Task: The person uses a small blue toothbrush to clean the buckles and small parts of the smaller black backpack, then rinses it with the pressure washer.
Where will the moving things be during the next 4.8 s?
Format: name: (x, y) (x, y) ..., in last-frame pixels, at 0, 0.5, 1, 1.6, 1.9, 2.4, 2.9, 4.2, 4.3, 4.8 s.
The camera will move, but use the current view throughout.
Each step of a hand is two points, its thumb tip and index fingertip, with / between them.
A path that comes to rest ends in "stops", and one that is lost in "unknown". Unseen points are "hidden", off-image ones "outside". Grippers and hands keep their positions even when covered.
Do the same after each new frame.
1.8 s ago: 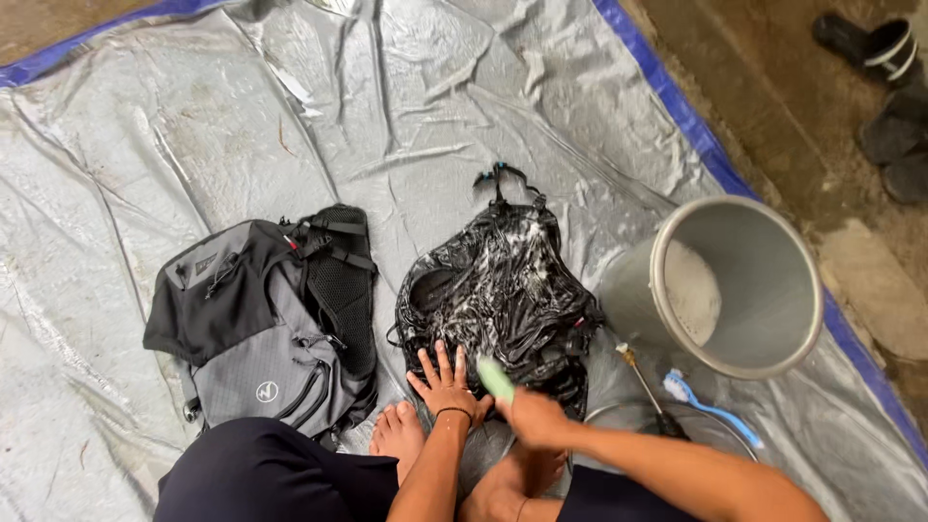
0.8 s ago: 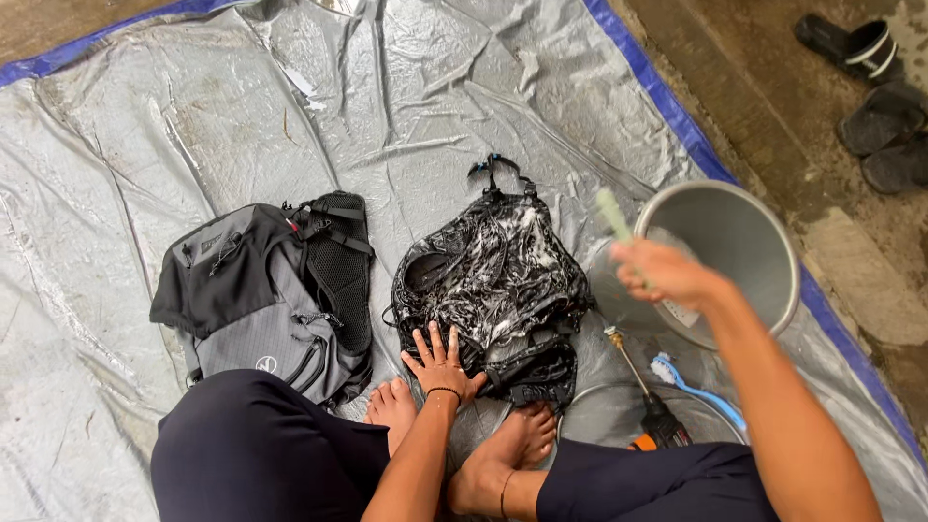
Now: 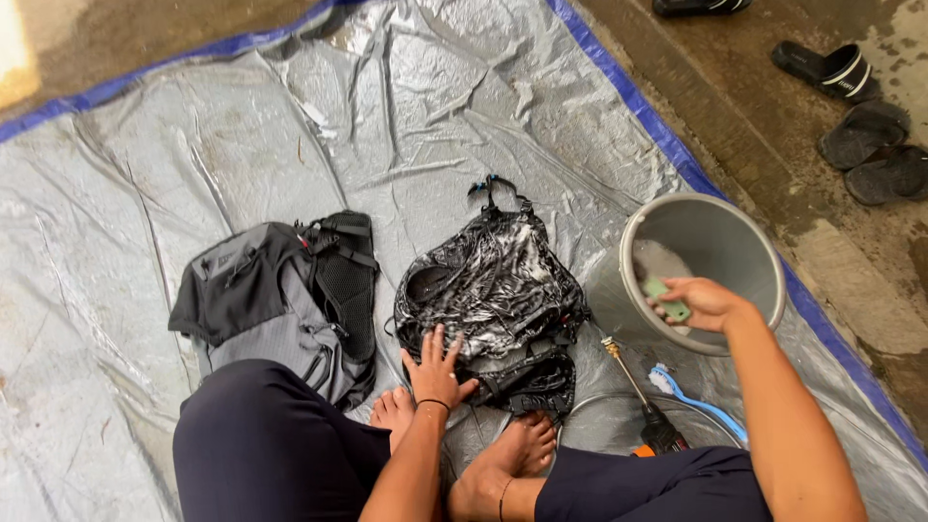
light green scrub brush: (661, 297) (525, 316) (530, 324) (528, 330) (493, 358) (486, 365) (487, 360) (471, 330) (485, 307) (526, 253)
left hand: (477, 388)/(462, 339) (458, 381)/(437, 348) (458, 377)/(440, 349) (473, 383)/(441, 343) (475, 391)/(444, 345) (459, 383)/(445, 348) (462, 381)/(448, 349) (465, 383)/(450, 347) (477, 388)/(451, 347) (460, 374)/(453, 339)
right hand: (658, 304)/(647, 292) (528, 329)/(528, 336) (530, 348)/(557, 342) (525, 353)/(557, 338) (486, 374)/(508, 379) (480, 378)/(502, 391) (479, 373)/(495, 393) (470, 353)/(497, 353) (494, 328)/(515, 328) (524, 268)/(532, 287)

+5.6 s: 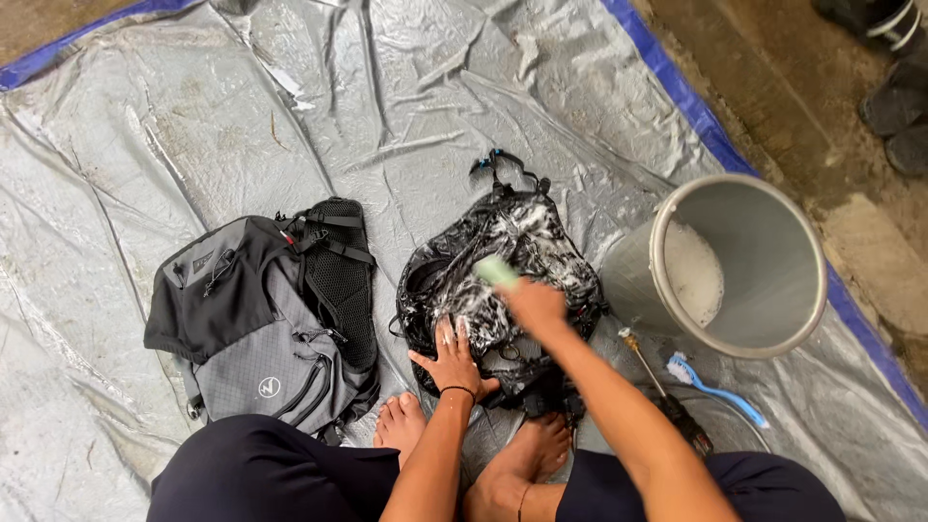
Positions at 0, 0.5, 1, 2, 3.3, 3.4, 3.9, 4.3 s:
light green scrub brush: (496, 274) (572, 286) (581, 290) (539, 253) (522, 382) (538, 392) (567, 296) (570, 245)
small soapy black backpack: (497, 296) (498, 302) (498, 302) (532, 273) (525, 297) (524, 312) (508, 311) (500, 304)
left hand: (480, 373)/(467, 329) (481, 368)/(468, 320) (478, 378)/(468, 338) (483, 323)/(467, 301) (429, 291)/(464, 329) (466, 304)/(478, 333) (353, 289)/(299, 321) (484, 341)/(466, 340)
right hand: (491, 298)/(521, 303) (564, 299)/(594, 314) (576, 304)/(592, 330) (536, 298)/(548, 290) (526, 437)/(524, 414) (568, 443)/(556, 421) (543, 334)/(550, 321) (534, 262)/(555, 265)

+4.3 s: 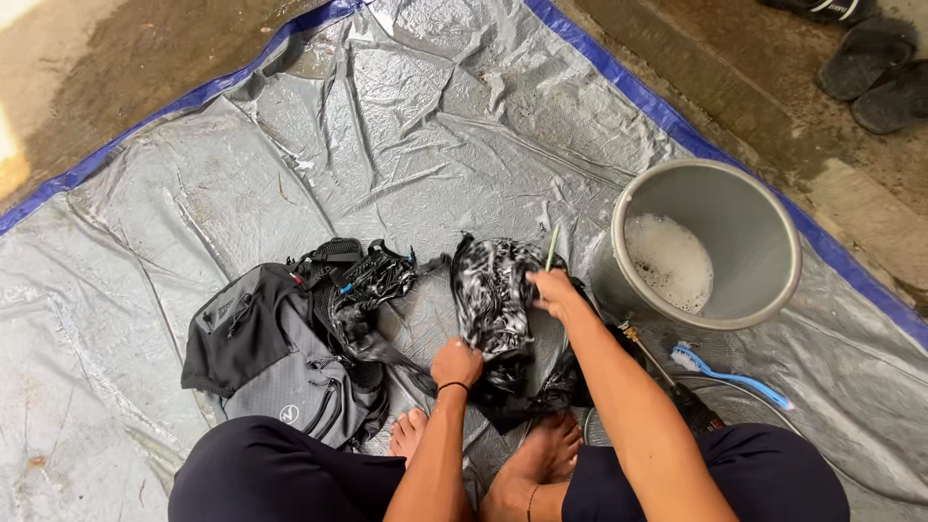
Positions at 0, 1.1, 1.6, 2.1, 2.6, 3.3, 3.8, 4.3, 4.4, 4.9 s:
light green scrub brush: (551, 252) (532, 240) (685, 265) (634, 278) (579, 292) hidden hidden hidden hidden hidden
small soapy black backpack: (493, 316) (466, 297) (466, 305) (490, 319) (487, 321) (479, 310) stops
left hand: (481, 352)/(465, 354) (484, 294)/(473, 299) (546, 398)/(529, 369) (524, 363)/(503, 335) (499, 320)/(498, 325) (496, 343)/(491, 337) (496, 341)/(493, 334) (489, 337)/(488, 327) (496, 345)/(494, 337) (517, 347)/(507, 346)
right hand: (518, 272)/(543, 273) (532, 267)/(550, 288) (677, 262)/(677, 275) (628, 304)/(632, 306) (596, 312)/(585, 312) (500, 363)/(524, 351) (524, 339)/(539, 348) (491, 362)/(514, 355) (515, 360)/(518, 360) (531, 331)/(532, 345)

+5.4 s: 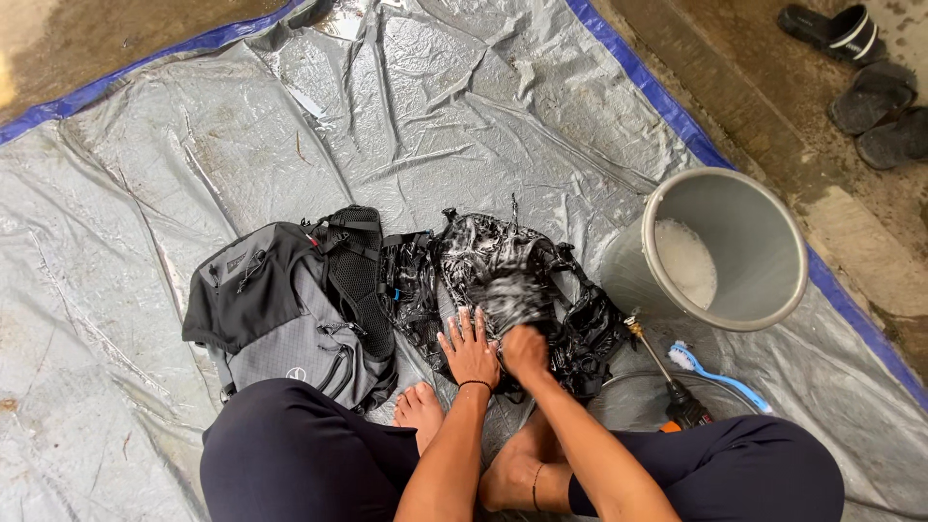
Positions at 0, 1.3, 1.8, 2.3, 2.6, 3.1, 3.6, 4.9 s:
light green scrub brush: hidden hidden (509, 354) (538, 348) (519, 349) hidden hidden (575, 327)
right hand: (509, 334)/(511, 351) (498, 353)/(512, 364) (504, 361)/(514, 384) (529, 362)/(556, 370) (510, 358)/(526, 378) (541, 328)/(544, 345) (527, 340)/(527, 353) (561, 329)/(583, 346)

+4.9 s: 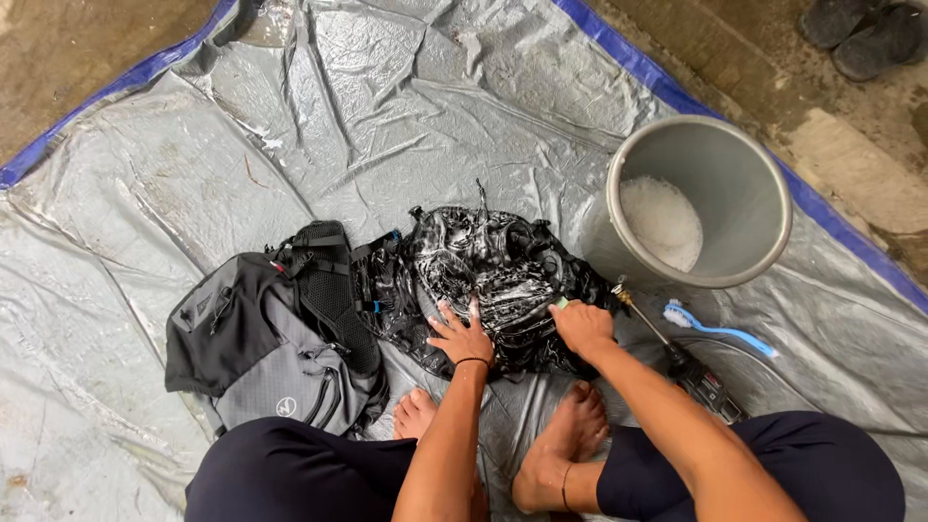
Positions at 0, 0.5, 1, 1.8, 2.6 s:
light green scrub brush: (560, 303) (552, 312) (687, 210) (569, 302) hidden
left hand: (485, 334)/(473, 302) (480, 329)/(468, 305) (523, 332)/(517, 309) (523, 296)/(512, 291) (565, 311)/(548, 311)
right hand: (545, 308)/(572, 321) (556, 325)/(595, 334) (674, 229)/(677, 250) (594, 309)/(577, 311) (497, 331)/(513, 320)

